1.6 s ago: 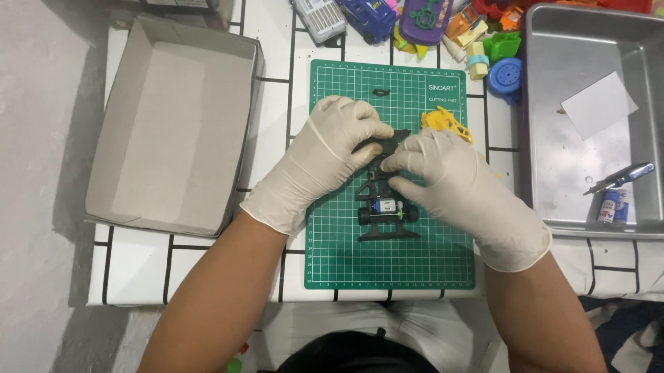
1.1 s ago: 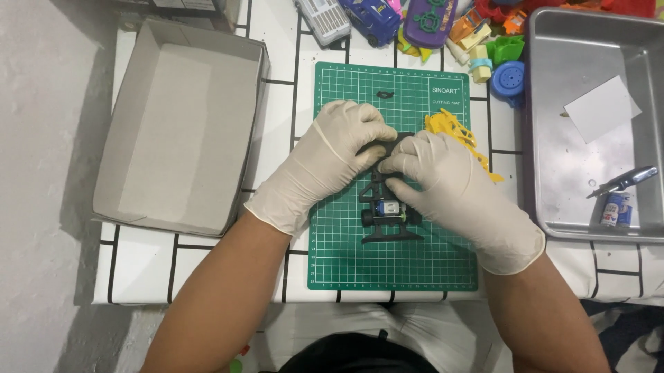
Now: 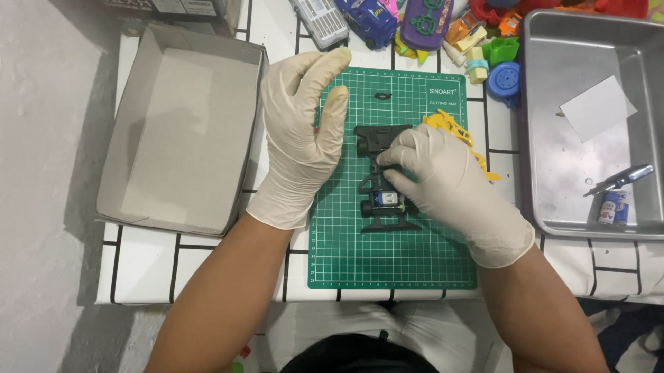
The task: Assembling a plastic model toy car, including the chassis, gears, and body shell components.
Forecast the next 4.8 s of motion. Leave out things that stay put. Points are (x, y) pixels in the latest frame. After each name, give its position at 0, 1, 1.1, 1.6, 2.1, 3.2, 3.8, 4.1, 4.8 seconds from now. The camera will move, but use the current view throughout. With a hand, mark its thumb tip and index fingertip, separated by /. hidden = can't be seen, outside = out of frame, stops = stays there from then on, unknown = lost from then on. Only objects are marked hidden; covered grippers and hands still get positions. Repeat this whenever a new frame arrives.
black toy car chassis: (386, 179) (386, 179) (386, 179) (386, 179) (386, 179) (383, 183) (395, 181) (408, 171) (408, 180)
yellow car body shell: (456, 139) (456, 139) (456, 139) (456, 139) (439, 162) (398, 201) (416, 197) (430, 189) (427, 204)
left hand: (337, 88)/(343, 53) (346, 87)/(353, 73) (348, 89)/(355, 75) (380, 133)/(382, 120) (380, 149)/(381, 111) (384, 146)/(412, 92) (395, 149)/(427, 93) (395, 145)/(410, 78) (400, 140)/(436, 113)
right hand: (387, 170)/(384, 161) (446, 120)/(428, 114) (471, 109)/(449, 105) (477, 208)/(467, 152) (461, 192)/(450, 153) (420, 220)/(418, 213) (425, 212)/(422, 204) (425, 206)/(418, 200) (411, 212)/(406, 212)

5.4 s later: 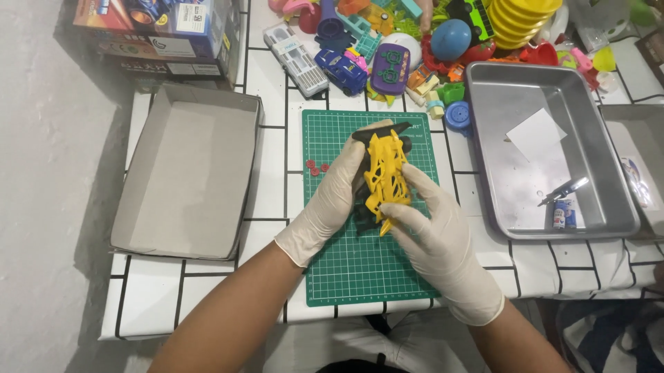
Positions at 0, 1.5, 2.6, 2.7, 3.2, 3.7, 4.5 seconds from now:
black toy car chassis: (378, 181) (354, 155) (330, 133) (336, 125) (329, 124) (333, 130) (336, 139)
yellow car body shell: (387, 178) (356, 146) (331, 119) (335, 110) (329, 111) (336, 120) (341, 127)
left hand: (368, 140)/(395, 123) (363, 139)/(362, 125) (338, 111)/(330, 100) (342, 98)/(336, 89) (340, 92)/(330, 87) (346, 101)/(335, 97) (347, 107)/(339, 108)
right hand: (392, 210)/(385, 205) (376, 173)/(374, 158) (374, 137)/(364, 124) (371, 137)/(366, 129) (356, 153)/(364, 161) (355, 158)/(357, 164) (367, 146)/(364, 157)

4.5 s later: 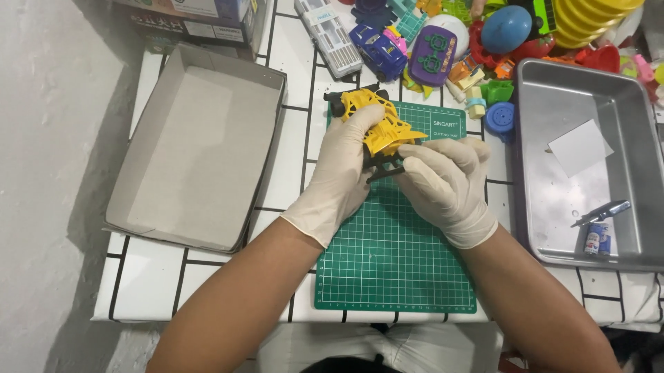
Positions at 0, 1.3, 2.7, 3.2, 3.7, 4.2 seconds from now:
black toy car chassis: (371, 135) (374, 133) (381, 122) (407, 160) (407, 160) (382, 123)
yellow car body shell: (378, 121) (383, 123) (381, 113) (410, 157) (410, 157) (383, 116)
left hand: (391, 100)/(376, 98) (396, 103)/(379, 95) (388, 107)/(378, 82) (426, 158)/(423, 130) (427, 157)/(426, 130) (394, 105)/(387, 87)
right hand: (404, 146)/(403, 160) (394, 157)/(393, 164) (402, 135)/(406, 118) (450, 114)/(463, 93) (445, 118)/(457, 99) (400, 161)/(401, 148)

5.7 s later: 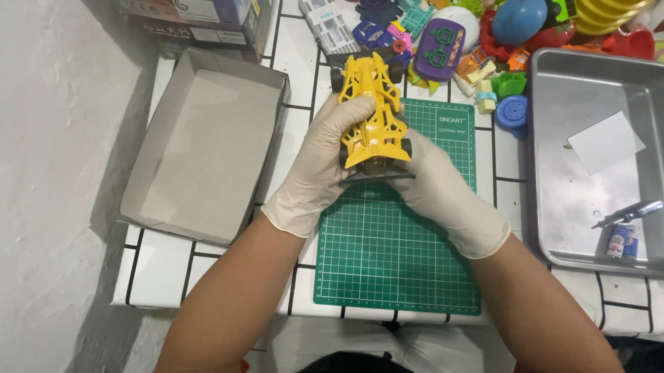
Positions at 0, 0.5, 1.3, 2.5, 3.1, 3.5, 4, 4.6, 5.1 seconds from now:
black toy car chassis: (372, 118) (407, 143) (419, 163) (419, 160) (419, 161) (416, 157) (418, 161) (396, 138) (336, 96)
yellow car body shell: (372, 112) (409, 145) (426, 165) (428, 167) (429, 167) (426, 163) (428, 166) (404, 138) (338, 90)
small red roller: (398, 46) (447, 85) (466, 108) (467, 109) (468, 108) (466, 104) (467, 108) (434, 70) (335, 4)
left hand: (375, 101)/(372, 81) (425, 146)/(418, 112) (442, 178)/(437, 120) (443, 183)/(443, 120) (440, 179)/(448, 109) (439, 173)/(446, 112) (441, 178)/(449, 109) (417, 142)/(412, 104) (345, 77)/(323, 55)
right hand: (377, 165)/(374, 156) (472, 103)/(483, 96) (469, 101)/(476, 103) (472, 98)/(476, 105) (471, 103)/(477, 109) (476, 106)/(490, 96) (478, 103)/(480, 111) (492, 103)/(503, 77) (342, 162)/(331, 161)

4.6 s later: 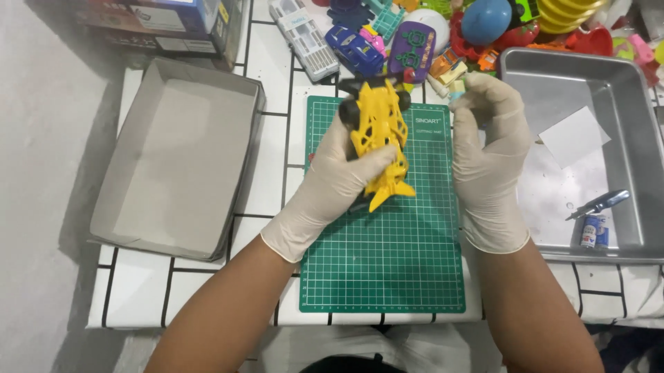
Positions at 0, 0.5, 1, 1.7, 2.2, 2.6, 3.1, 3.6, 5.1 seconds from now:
black toy car chassis: (375, 143) (311, 103) (327, 112) (326, 117) (323, 115) (311, 111) (313, 110) (315, 113) (319, 120)
yellow car body shell: (382, 143) (313, 98) (330, 107) (328, 108) (326, 106) (313, 101) (315, 101) (320, 109) (328, 112)
small red roller: (408, 75) (304, 13) (331, 29) (325, 45) (322, 42) (306, 35) (309, 34) (311, 44) hidden
small red roller: hidden hidden hidden (386, 152) (382, 151) (378, 140) (380, 141) (378, 146) hidden
left hand: (395, 147)/(389, 109) (319, 85)/(296, 63) (339, 102)/(317, 74) (333, 94)/(320, 73) (332, 97)/(317, 75) (310, 93)/(305, 78) (311, 94)/(308, 81) (327, 102)/(311, 74) (340, 106)/(321, 83)
right hand: (465, 105)/(474, 80) (321, 169)/(311, 169) (345, 164)/(347, 149) (381, 161)/(383, 141) (376, 169)/(382, 144) (350, 193)/(340, 183) (332, 189)/(328, 188) (406, 134)/(402, 133) (384, 149)/(388, 144)

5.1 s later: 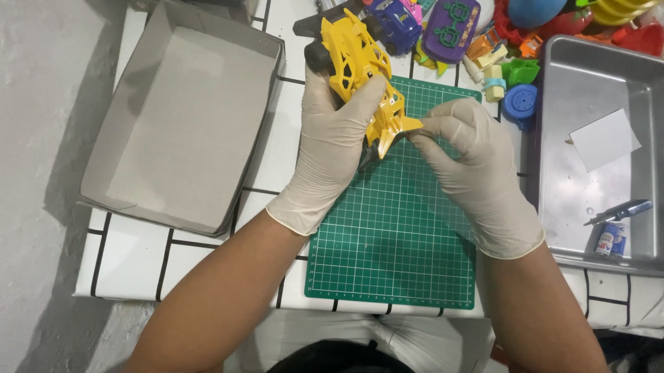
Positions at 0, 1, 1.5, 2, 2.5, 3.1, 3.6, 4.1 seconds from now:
black toy car chassis: (353, 91) (361, 91) (359, 88) (359, 91) (329, 69) (364, 87) (399, 123) (409, 185)
yellow car body shell: (365, 83) (371, 84) (367, 83) (368, 84) (332, 62) (368, 82) (403, 123) (415, 185)
small red roller: hidden outside outside outside outside outside (455, 64) hidden
small red roller: hidden hidden (413, 137) (410, 125) (406, 112) (418, 148) (415, 201) (389, 249)
left hand: (380, 78)/(361, 48) (385, 85)/(364, 40) (381, 80)/(364, 43) (380, 81)/(364, 44) (339, 53)/(319, 25) (391, 78)/(365, 37) (417, 129)/(416, 87) (440, 192)/(448, 147)
right hand: (413, 133)/(421, 127) (413, 130)/(429, 136) (422, 139)/(424, 126) (412, 137)/(422, 134) (355, 150)/(346, 145) (369, 157)/(369, 132) (446, 107)/(451, 88) (431, 125)/(443, 103)

